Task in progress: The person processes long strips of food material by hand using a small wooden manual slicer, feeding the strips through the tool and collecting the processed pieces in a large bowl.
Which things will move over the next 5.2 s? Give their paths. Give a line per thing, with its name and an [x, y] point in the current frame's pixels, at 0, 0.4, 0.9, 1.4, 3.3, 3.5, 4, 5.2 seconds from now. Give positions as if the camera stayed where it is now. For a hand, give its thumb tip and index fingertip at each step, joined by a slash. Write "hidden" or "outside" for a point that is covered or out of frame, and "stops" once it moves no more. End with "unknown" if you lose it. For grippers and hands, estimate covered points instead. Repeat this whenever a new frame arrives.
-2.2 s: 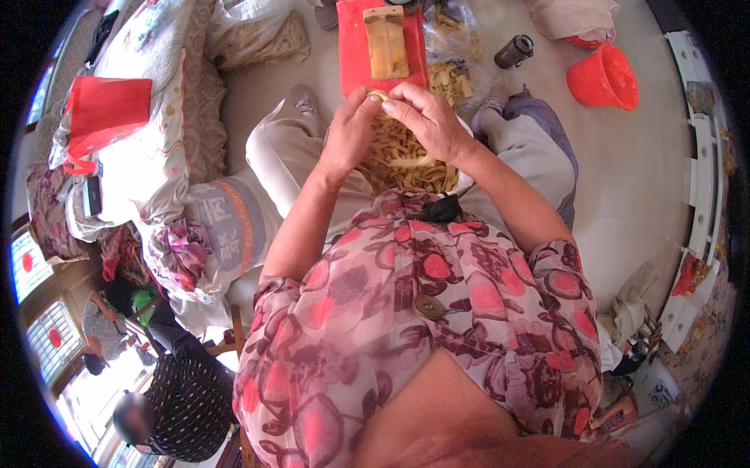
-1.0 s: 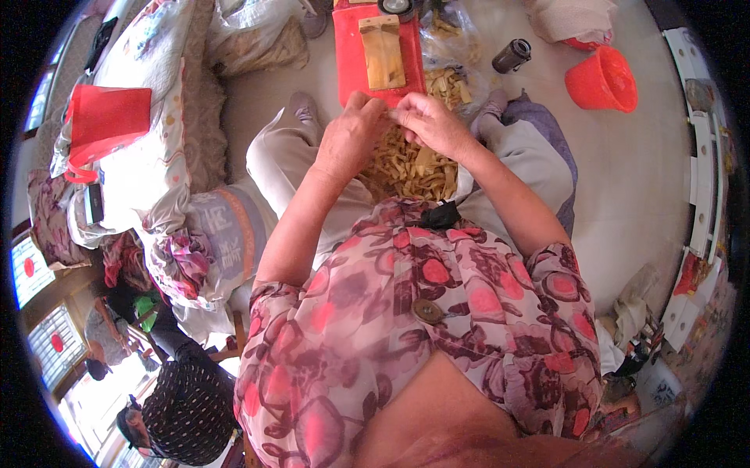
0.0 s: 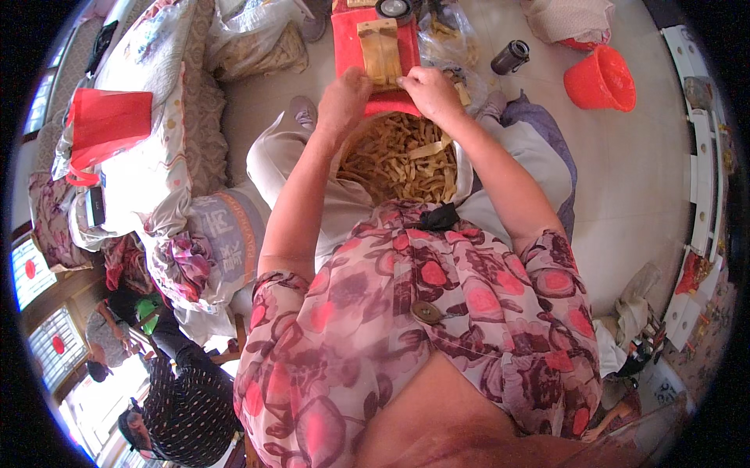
pale yellow food strip: [396, 81] [373, 113] [388, 121] [376, 116] [386, 67] [385, 67] [365, 113] [378, 110]
left hand: [365, 82]/[362, 79] [385, 119]/[407, 123] [384, 131]/[387, 122] [369, 122]/[378, 110] [367, 71]/[369, 69] [367, 71]/[367, 70] [391, 131]/[395, 132] [373, 114]/[382, 109]
right hand: [401, 78]/[409, 85] [379, 120]/[378, 111] [387, 111]/[392, 112] [385, 126]/[394, 125] [396, 65]/[401, 66] [394, 68]/[399, 69] [373, 118]/[383, 111] [389, 111]/[391, 118]

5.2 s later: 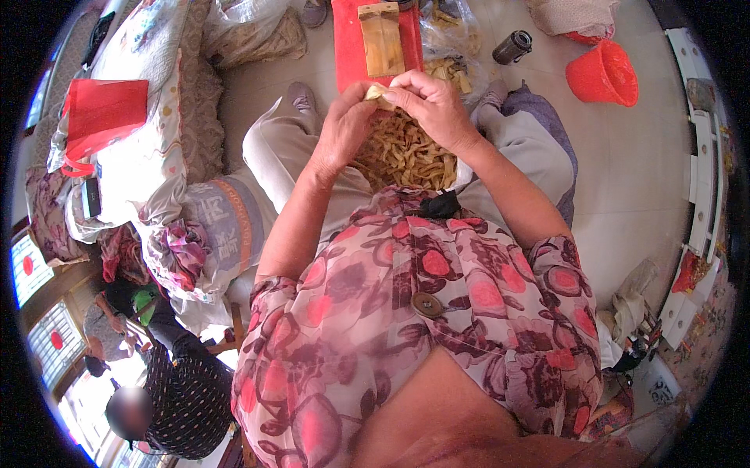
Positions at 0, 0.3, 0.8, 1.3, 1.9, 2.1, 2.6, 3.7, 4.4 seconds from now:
pale yellow food strip: [377, 94] [381, 85] [392, 82] [370, 98] [384, 50] [390, 62] hidden hidden hidden
long pale yellow food strip: hidden hidden hidden hidden hidden hidden hidden [396, 136] [436, 174]
left hand: [372, 97]/[381, 93] [376, 91]/[380, 90] [370, 95]/[368, 78] [365, 97]/[361, 90] [367, 53]/[365, 54] [369, 59]/[361, 58] [320, 108]/[330, 98] [399, 155]/[409, 129] [395, 123]/[437, 153]
right hand: [389, 93]/[391, 101] [387, 88]/[392, 93] [407, 69]/[409, 78] [379, 101]/[384, 110] [396, 47]/[400, 56] [405, 54]/[409, 64] [465, 93]/[466, 84] [394, 138]/[395, 149] [478, 224]/[451, 201]

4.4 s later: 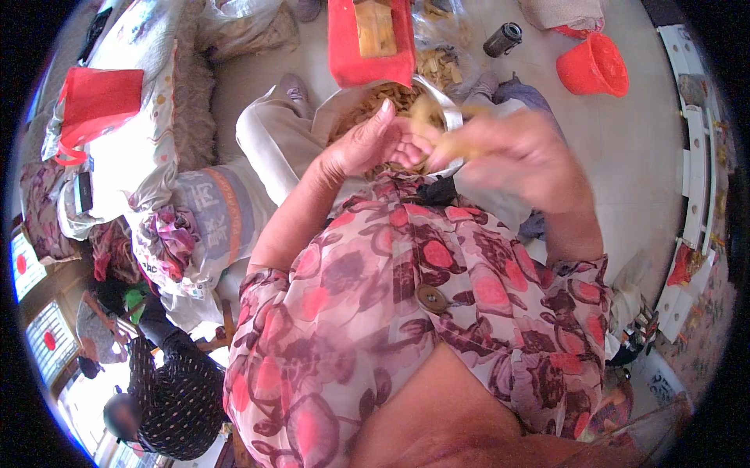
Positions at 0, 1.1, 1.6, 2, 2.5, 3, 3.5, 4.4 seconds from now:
long pale yellow food strip: [431, 126] [356, 74] [373, 88] [379, 85] [369, 88] [367, 88] [398, 73] [365, 72]
left hand: [389, 97]/[431, 131] [352, 83]/[357, 83] [371, 90]/[389, 99] [386, 97]/[398, 95] [356, 84]/[366, 70] [362, 80]/[364, 79] [371, 70]/[373, 89] [358, 71]/[352, 65]
right hand: [476, 177]/[447, 155] [389, 118]/[386, 102] [383, 92]/[380, 83] [380, 73]/[382, 73] [372, 82]/[377, 89] [380, 82]/[370, 94] [409, 43]/[404, 54] [374, 76]/[378, 84]

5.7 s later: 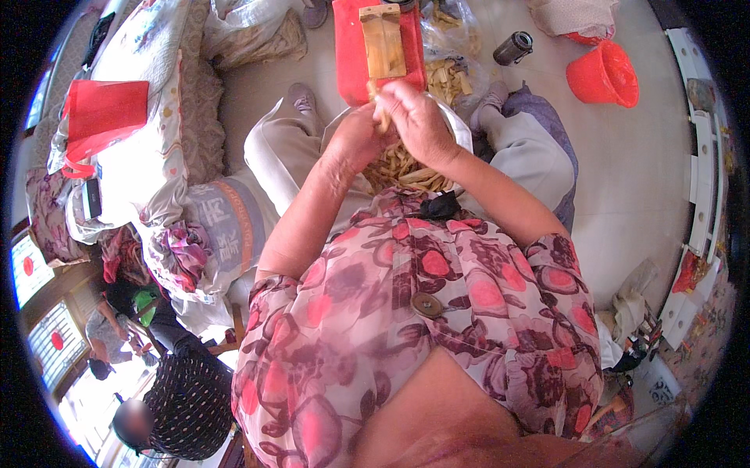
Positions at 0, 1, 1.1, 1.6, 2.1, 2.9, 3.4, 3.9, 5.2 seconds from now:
long pale yellow food strip: [379, 105] [380, 111] [378, 101] [413, 95] [410, 153] [392, 60] [408, 60] [366, 110] [381, 99]
left hand: [391, 113]/[399, 112] [373, 100]/[379, 101] [372, 98]/[380, 104] [374, 96]/[377, 111] [384, 126]/[386, 113] [368, 60]/[371, 59] [375, 76]/[366, 73] [372, 94]/[391, 94] [377, 93]/[381, 90]
right hand: [382, 97]/[383, 97] [390, 103]/[384, 115] [389, 97]/[383, 107] [427, 67]/[418, 83] [391, 122]/[400, 133] [400, 63]/[405, 70] [411, 59]/[419, 67] [376, 114]/[376, 107] [389, 100]/[382, 105]

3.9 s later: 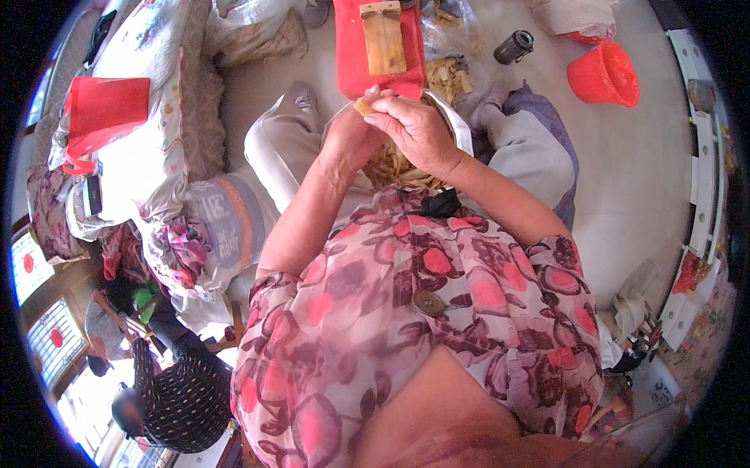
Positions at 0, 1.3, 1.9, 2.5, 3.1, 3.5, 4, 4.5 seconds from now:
long pale yellow food strip: [364, 108] [379, 96] [409, 90] [386, 108] [392, 55] [388, 49] [426, 133] [527, 129]
left hand: [370, 92]/[390, 92] [375, 91]/[379, 87] [379, 93]/[384, 106] [372, 112]/[369, 103] [368, 58]/[372, 55] [366, 59]/[361, 50] [415, 175]/[414, 165] [407, 151]/[403, 161]
right hand: [374, 111]/[374, 105] [387, 97]/[380, 102] [432, 59]/[424, 75] [388, 111]/[394, 124] [407, 54]/[408, 68] [398, 49]/[407, 58] [431, 52]/[426, 70] unknown

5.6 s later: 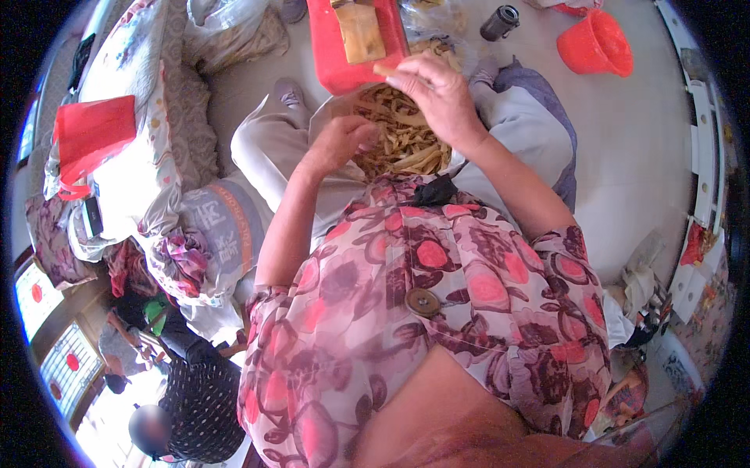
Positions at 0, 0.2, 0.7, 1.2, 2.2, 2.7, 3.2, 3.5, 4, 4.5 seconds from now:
long pale yellow food strip: [387, 73] [355, 117] [382, 83] [367, 89] [383, 89] [355, 92] [370, 44] [368, 28] [362, 90] [365, 87]
left hand: [379, 126]/[384, 133] [371, 94]/[399, 97] [363, 107]/[369, 90] [362, 90]/[374, 90] [350, 94]/[349, 74] [349, 90]/[346, 85] [348, 45]/[350, 42] [347, 32]/[347, 34] [357, 77]/[364, 80] [382, 97]/[394, 94]
right hand: [395, 77]/[394, 74] [366, 122]/[366, 112] [386, 72]/[386, 79] [377, 93]/[383, 86] [389, 83]/[395, 84] [357, 100]/[362, 94] [381, 43]/[387, 50] [375, 25]/[381, 32] [371, 58]/[380, 54] [364, 72]/[367, 75]

